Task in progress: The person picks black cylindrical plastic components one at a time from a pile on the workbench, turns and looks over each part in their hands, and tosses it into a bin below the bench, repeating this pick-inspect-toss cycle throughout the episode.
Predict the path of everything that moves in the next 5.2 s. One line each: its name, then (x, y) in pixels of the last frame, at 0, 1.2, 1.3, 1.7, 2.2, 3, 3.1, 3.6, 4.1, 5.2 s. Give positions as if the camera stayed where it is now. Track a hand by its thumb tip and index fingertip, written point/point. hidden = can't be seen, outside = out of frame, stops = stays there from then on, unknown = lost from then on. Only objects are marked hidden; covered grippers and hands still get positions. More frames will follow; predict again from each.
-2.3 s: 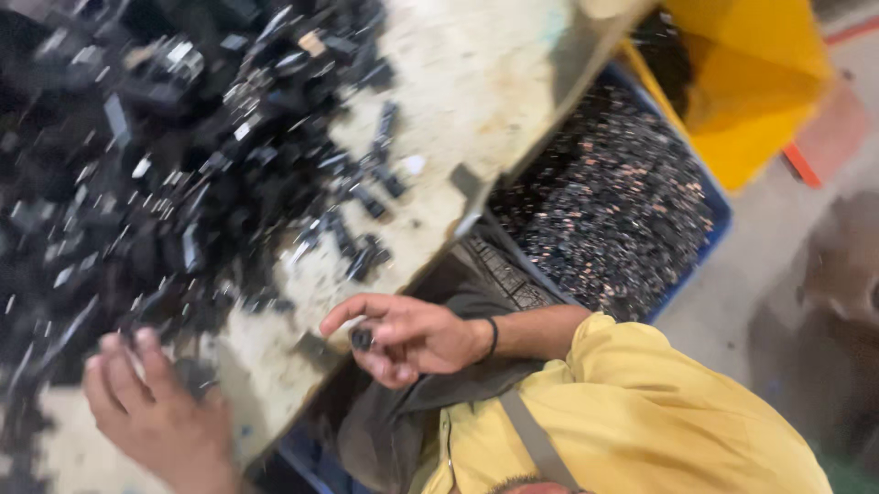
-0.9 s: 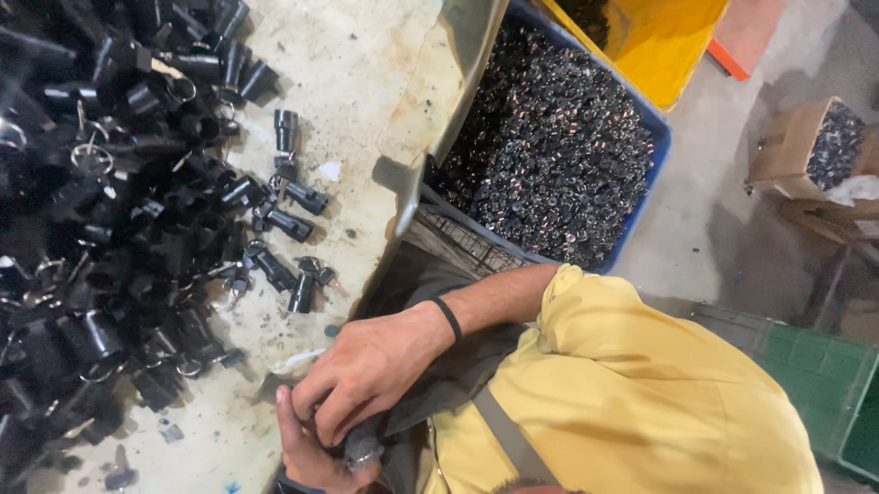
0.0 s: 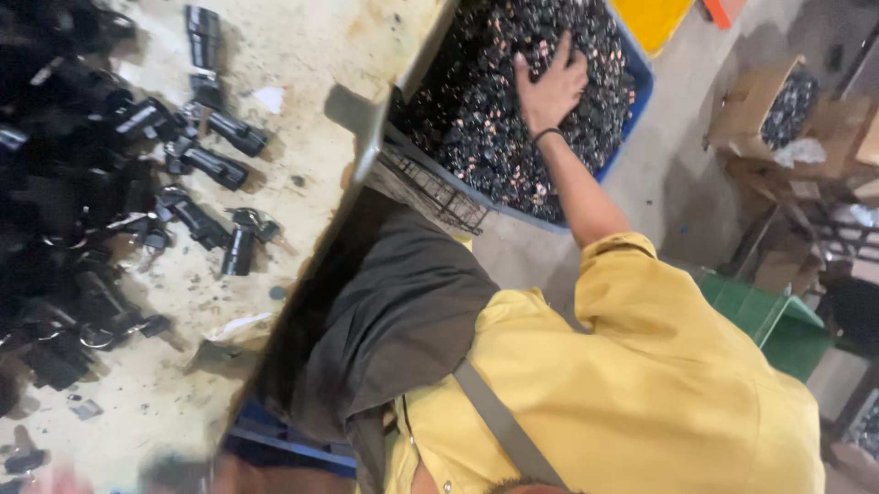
black cylindrical lock housing: hidden hidden hidden (174, 407) (307, 366) (300, 326) (295, 326) (320, 321) hidden hidden
black cylindrical lock housing with keys: (238, 251) (238, 251) (238, 251) (238, 251) (238, 251) (238, 251) (238, 251) (238, 251) (238, 251) (97, 386)
handful of small black switch inserts: hidden (536, 109) (528, 110) (435, 167) (406, 197) (343, 265) (336, 269) (347, 241) (355, 245) (353, 254)
left hand: (226, 370)/(60, 363) (133, 316)/(108, 294) (133, 320)/(94, 295) (175, 375)/(171, 364) (332, 341)/(270, 307) (328, 323)/(278, 300) (318, 314)/(273, 301) (331, 301)/(293, 293) (317, 365)/(306, 344) (203, 333)/(137, 329)
right hand: (507, 29)/outside (551, 56)/(521, 51) (541, 66)/(515, 58) (436, 147)/(424, 137) (337, 361)/(320, 357) (317, 300)/(309, 300) (309, 309)/(297, 300) (331, 243)/(330, 233) (347, 219)/(330, 217) (348, 243)/(340, 231)

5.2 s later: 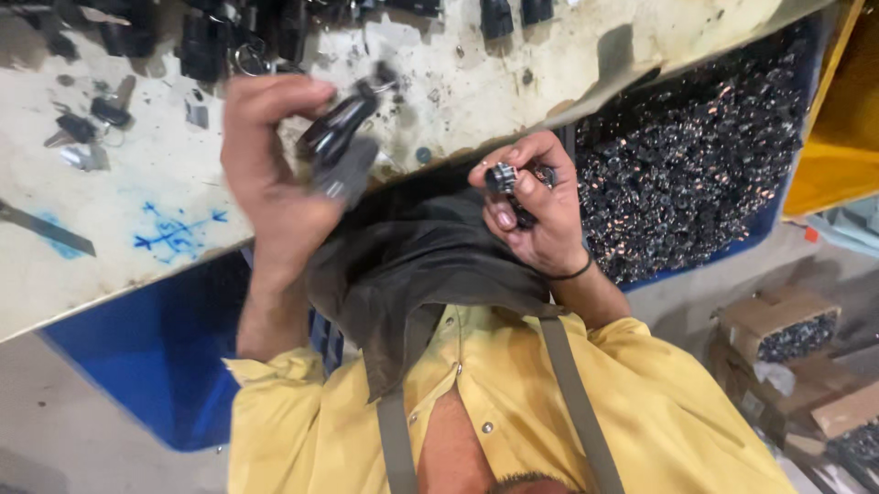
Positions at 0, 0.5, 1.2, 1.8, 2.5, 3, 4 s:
black cylindrical lock housing with keys: (336, 126) (427, 229) hidden hidden hidden hidden hidden
black cylindrical lock housing: hidden hidden hidden (158, 54) (409, 235) (260, 278) hidden
handful of small black switch inserts: (516, 188) (496, 170) (463, 141) (490, 179) hidden hidden (451, 143)
left hand: (366, 150)/(334, 100) (447, 245)/(425, 164) (235, 276)/(212, 265) (188, 103)/(146, 58) (430, 246)/(411, 157) (297, 262)/(246, 233) unknown
right hand: (526, 177)/(520, 161) (443, 225)/(438, 217) (494, 126)/(457, 108) (513, 157)/(468, 131) (434, 234)/(422, 222) (401, 161)/(391, 164) (479, 135)/(460, 121)

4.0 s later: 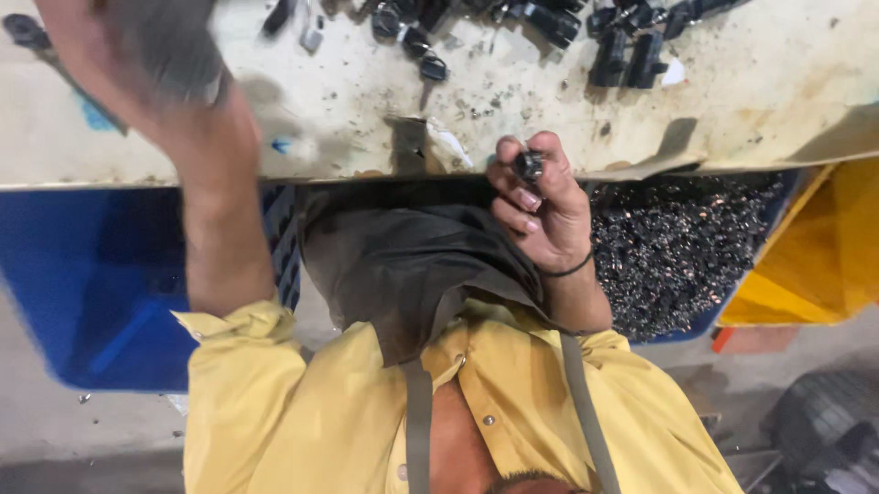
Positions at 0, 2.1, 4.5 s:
handful of small black switch inserts: (529, 167) (525, 179) (582, 117)
right hand: (557, 170)/(545, 153) (549, 174)/(531, 146) (602, 115)/(588, 84)

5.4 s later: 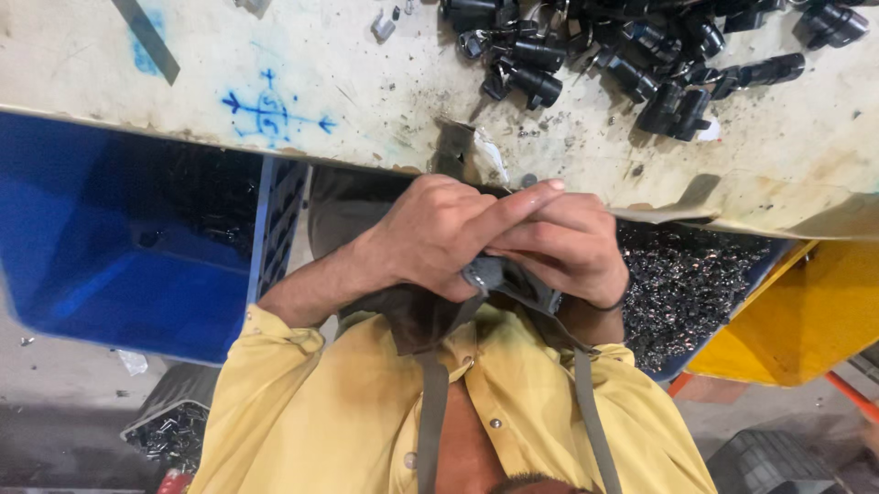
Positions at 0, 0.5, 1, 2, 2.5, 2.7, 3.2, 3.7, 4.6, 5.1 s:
black cylindrical lock housing: hidden hidden hidden hidden hidden hidden (280, 65) (497, 235) hidden hidden
handful of small black switch inserts: (610, 149) (603, 142) (600, 180) (574, 172) (559, 167) (582, 189) (547, 183) hidden hidden hidden
left hand: (482, 270)/(541, 179) (255, 180)/(209, 151) (337, 34)/(335, 1) (476, 293)/(543, 195) (248, 195)/(225, 127) unknown
right hand: (500, 255)/(497, 236) (646, 128)/(610, 109) (636, 177)/(616, 159) (504, 275)/(502, 255) (587, 172)/(580, 144) (617, 178)/(583, 169) (584, 175)/(558, 161) (515, 239)/(522, 234) (664, 231)/(732, 250) (684, 248)/(722, 251)

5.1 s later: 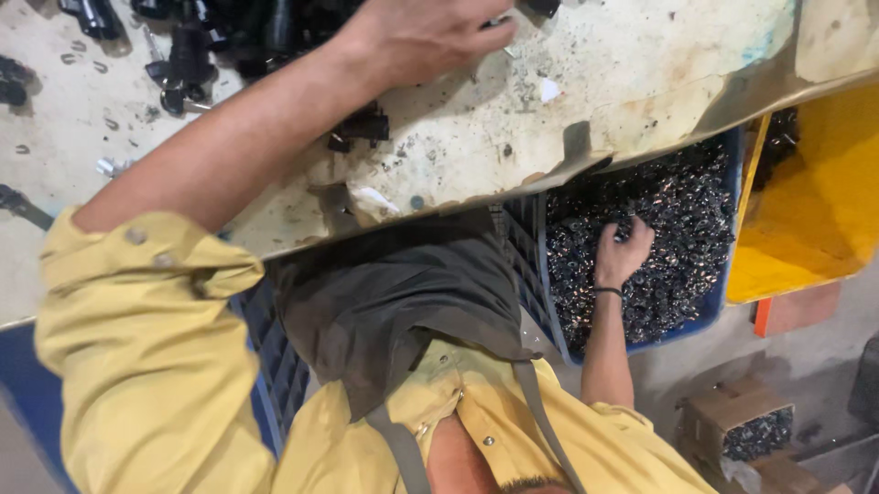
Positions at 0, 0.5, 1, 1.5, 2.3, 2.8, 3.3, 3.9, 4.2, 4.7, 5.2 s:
black cylindrical lock housing: hidden hidden (392, 226) (382, 217) (382, 256) (307, 298) hidden hidden hidden hidden hidden
black cylindrical lock housing with keys: (364, 126) (364, 126) (364, 126) (364, 126) (364, 126) (364, 126) (364, 126) (326, 220) (392, 254) hidden hidden
handful of small black switch inserts: hidden (715, 258) (404, 187) (435, 193) hidden hidden (439, 208) (456, 224) (446, 251) (470, 193) (478, 227)
left hand: (458, 35)/(505, 13) (342, 32)/outside (404, 230)/(387, 206) (413, 217)/(381, 184) (409, 267)/(387, 191) (319, 291)/(283, 242) (338, 234)/(312, 206) (358, 234)/(345, 208) (410, 279)/(397, 229) (204, 319)/(169, 306) (281, 140)/(265, 117)
right hand: (618, 190)/(651, 176) (746, 245)/(749, 227) (416, 174)/(397, 158) (434, 153)/(414, 144) (394, 258)/(399, 242) (411, 249)/(398, 238) (458, 180)/(419, 176) (468, 197)/(452, 195) (455, 254)/(463, 240) (489, 167)/(472, 167) (498, 197)/(477, 197)

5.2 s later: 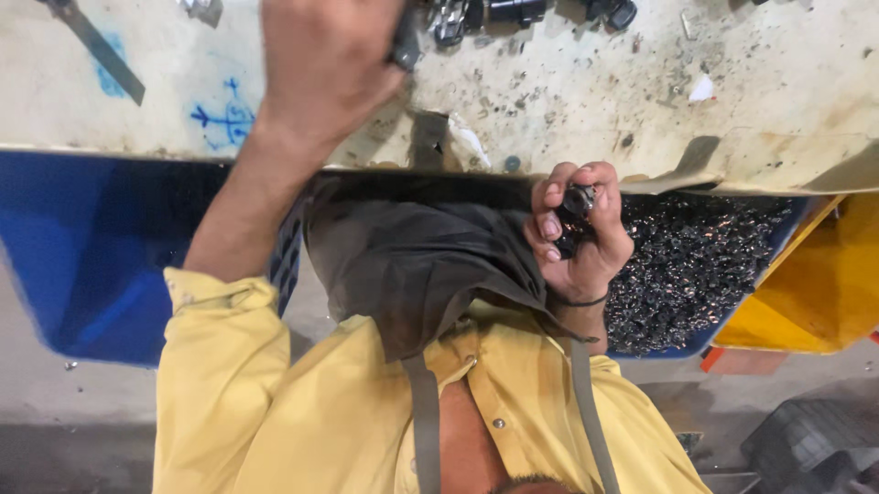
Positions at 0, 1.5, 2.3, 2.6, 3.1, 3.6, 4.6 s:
black cylindrical lock housing with keys: hidden hidden hidden (365, 116) (445, 184) (259, 100) (464, 221)
handful of small black switch inserts: (573, 217) hidden (549, 201) (537, 189) (474, 179) (521, 192) (500, 201)
left hand: (393, 39)/(393, 5) (348, 218)/(321, 169) (352, 35)/(363, 10) (425, 128)/(386, 79) (466, 203)/(470, 173) (227, 58)/(237, 31) (479, 213)/(480, 183)
right hand: (609, 194)/(586, 185) (485, 230)/(476, 208) (577, 188)/(543, 166) (567, 183)/(549, 158) (496, 196)/(502, 188) (561, 144)/(512, 186) (521, 196)/(504, 179)

